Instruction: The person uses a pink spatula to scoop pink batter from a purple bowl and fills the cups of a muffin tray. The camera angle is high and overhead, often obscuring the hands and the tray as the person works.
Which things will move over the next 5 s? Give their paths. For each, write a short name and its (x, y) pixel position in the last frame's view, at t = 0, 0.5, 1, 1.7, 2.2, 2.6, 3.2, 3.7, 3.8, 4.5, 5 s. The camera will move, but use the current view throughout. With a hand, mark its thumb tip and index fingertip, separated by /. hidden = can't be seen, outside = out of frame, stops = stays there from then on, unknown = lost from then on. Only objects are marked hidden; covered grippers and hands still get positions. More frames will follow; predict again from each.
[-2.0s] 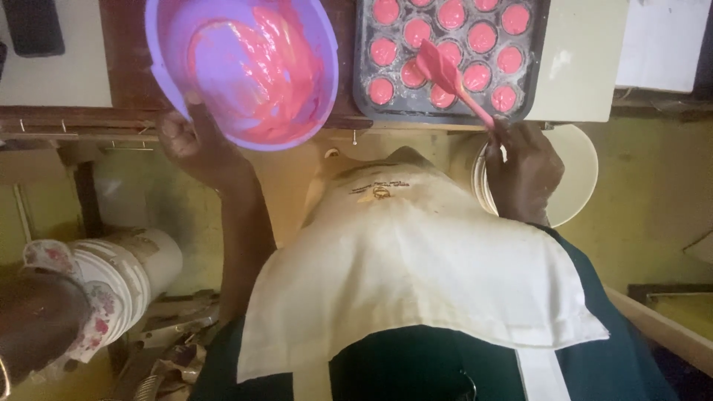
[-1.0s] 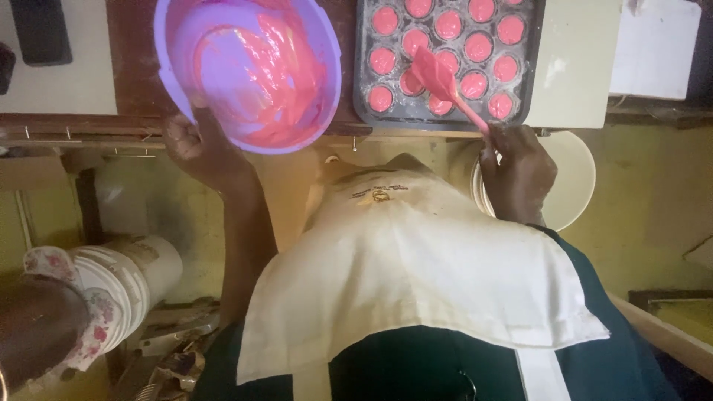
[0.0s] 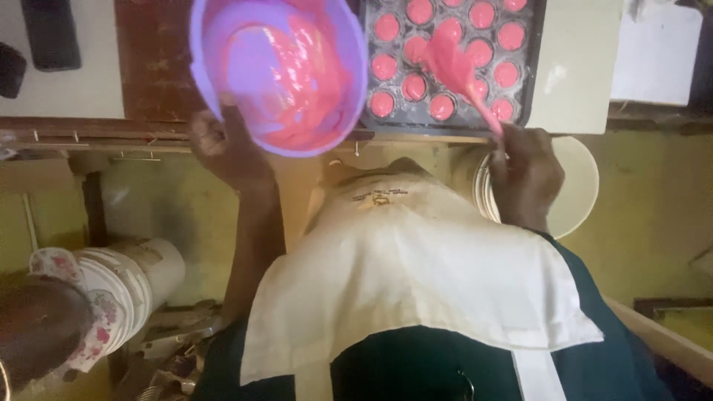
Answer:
purple mixing bowl: (278, 67) (392, 77) (357, 67) (343, 64) (372, 52) (310, 48) (289, 55) (263, 55) (262, 55) (258, 57) (289, 51)
pink spatula: (463, 80) (404, 115) (383, 148) (415, 116) (400, 151) (473, 120) (474, 122) (471, 126) (472, 125) (473, 121) (483, 83)
left hand: (219, 97)/(229, 122) (345, 104)/(333, 129) (304, 98)/(303, 125) (297, 96)/(293, 128) (343, 98)/(329, 107) (267, 82)/(269, 108) (242, 80)/(245, 104) (220, 85)/(222, 111) (215, 88)/(221, 115) (215, 87)/(220, 120) (240, 78)/(245, 106)
right hand: (498, 140)/(501, 129) (481, 150)/(472, 141) (450, 176)/(436, 170) (490, 168)/(475, 144) (470, 182)/(458, 173) (505, 175)/(513, 164) (502, 175)/(506, 165) (500, 176)/(503, 169) (500, 176)/(502, 168) (502, 174)/(504, 167) (496, 152)/(501, 141)

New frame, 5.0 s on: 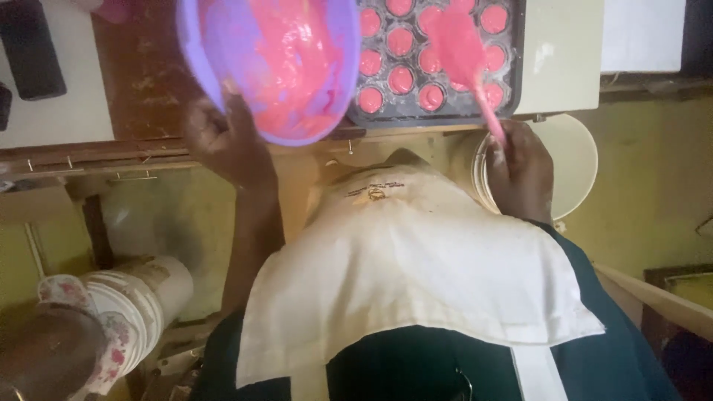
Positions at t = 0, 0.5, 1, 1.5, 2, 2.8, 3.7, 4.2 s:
purple mixing bowl: (270, 56) (278, 36) (213, 9) (192, 6) (198, 14) (210, 12) outside outside
pink spatula: (470, 69) (330, 103) (344, 75) (387, 21) (383, 23) outside (293, 58) outside
left hand: (223, 88)/(231, 116) (248, 75)/(237, 95) (166, 44)/(180, 71) (154, 53)/(165, 82) (160, 57)/(172, 91) (173, 54)/(181, 82) (228, 41)/(228, 65) (146, 35)/(175, 60)
right hand: (491, 137)/(495, 125) (399, 127)/(396, 122) (396, 130)/(387, 128) (415, 89)/(418, 70) (415, 84)/(416, 66) (423, 73)/(424, 56) (353, 95)/(351, 88) (406, 64)/(398, 49)

